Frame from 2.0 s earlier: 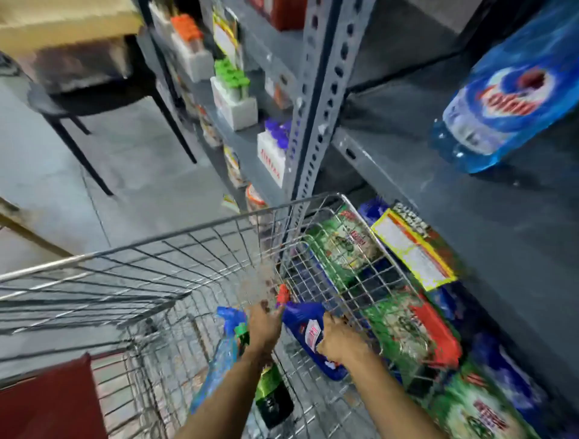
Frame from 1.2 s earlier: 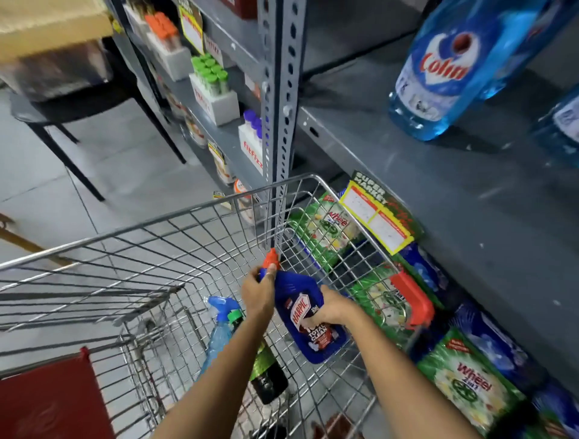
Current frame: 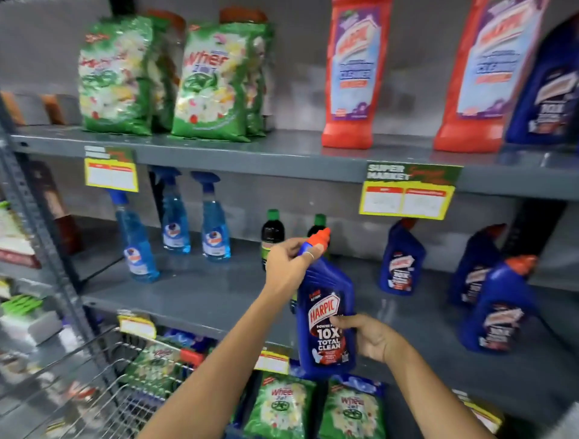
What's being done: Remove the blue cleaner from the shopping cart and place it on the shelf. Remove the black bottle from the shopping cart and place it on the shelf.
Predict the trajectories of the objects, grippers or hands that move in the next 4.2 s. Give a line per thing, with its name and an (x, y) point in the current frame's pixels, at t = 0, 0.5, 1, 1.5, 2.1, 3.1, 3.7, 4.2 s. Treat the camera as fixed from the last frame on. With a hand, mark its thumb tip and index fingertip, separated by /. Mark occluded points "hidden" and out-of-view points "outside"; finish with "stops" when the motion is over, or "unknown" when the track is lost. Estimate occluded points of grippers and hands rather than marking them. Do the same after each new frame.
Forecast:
blue Harpic cleaner bottle: (325, 312) (397, 300) (411, 292) (397, 301) stops
black Sunny bottle with green cap: outside outside outside outside outside outside (93, 362) (136, 314)
left hand: (318, 250)/(319, 249) (405, 261)/(399, 250) (417, 263)/(407, 245) (286, 283)/(285, 286) (109, 410)/(105, 410) outside (42, 297)/(42, 305) (71, 223)/(71, 234)
right hand: (327, 338)/(317, 326) (395, 312)/(401, 298) (412, 309)/(427, 293) (323, 328)/(327, 324) (133, 391)/(130, 393) outside (58, 386)/(59, 384) (81, 383)/(71, 358)

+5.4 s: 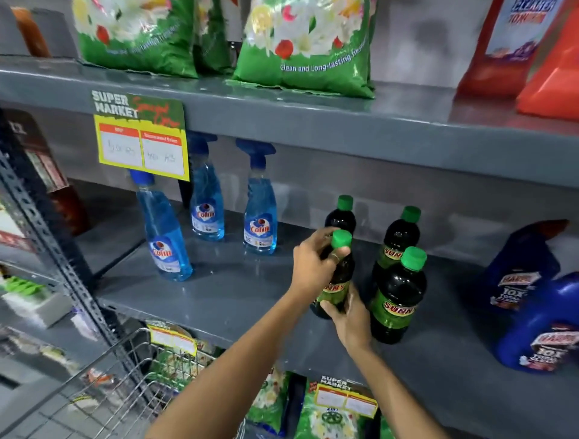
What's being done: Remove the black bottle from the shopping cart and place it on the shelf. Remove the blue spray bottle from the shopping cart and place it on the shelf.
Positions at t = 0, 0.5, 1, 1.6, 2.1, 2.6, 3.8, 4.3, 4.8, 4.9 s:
blue Colin spray bottle: outside outside outside outside outside outside (222, 300) (226, 250) (231, 245) (231, 245)
left hand: (346, 250)/(339, 231) (264, 299)/(259, 294) outside outside outside (66, 429)/(68, 430) (221, 253)/(221, 247) (230, 230)/(230, 216) (192, 264)/(161, 254) (196, 269)/(159, 253)
right hand: (320, 303)/(339, 281) (295, 345)/(299, 335) outside outside outside outside (224, 350)/(231, 328) (219, 292)/(232, 275) (222, 291)/(239, 275) (223, 289)/(239, 274)

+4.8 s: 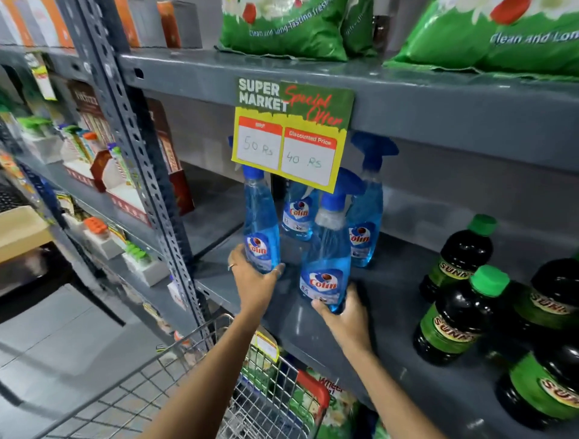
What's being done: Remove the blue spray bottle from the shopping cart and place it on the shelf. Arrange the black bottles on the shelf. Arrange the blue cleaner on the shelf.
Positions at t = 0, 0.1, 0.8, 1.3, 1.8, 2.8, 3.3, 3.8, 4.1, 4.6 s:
black Sunny bottle with green cap: (455, 319) (455, 319) (455, 319) (455, 319) (442, 310) (461, 331) stops
blue Colin spray bottle: (327, 253) (327, 252) (327, 258) (314, 271) stops
black Sunny bottle with green cap: (545, 380) (545, 380) (545, 380) (545, 380) (559, 369) (566, 375) stops
left hand: (283, 266)/(254, 249) (286, 270)/(252, 247) (289, 274)/(242, 251) (364, 306)/(360, 311) (459, 363)/(430, 324) (516, 408)/(480, 349) outside outside outside outside
right hand: (312, 302)/(330, 286) (313, 300)/(330, 286) (314, 316)/(328, 293) (449, 352)/(448, 343) (515, 398)/(575, 411) outside outside outside outside outside

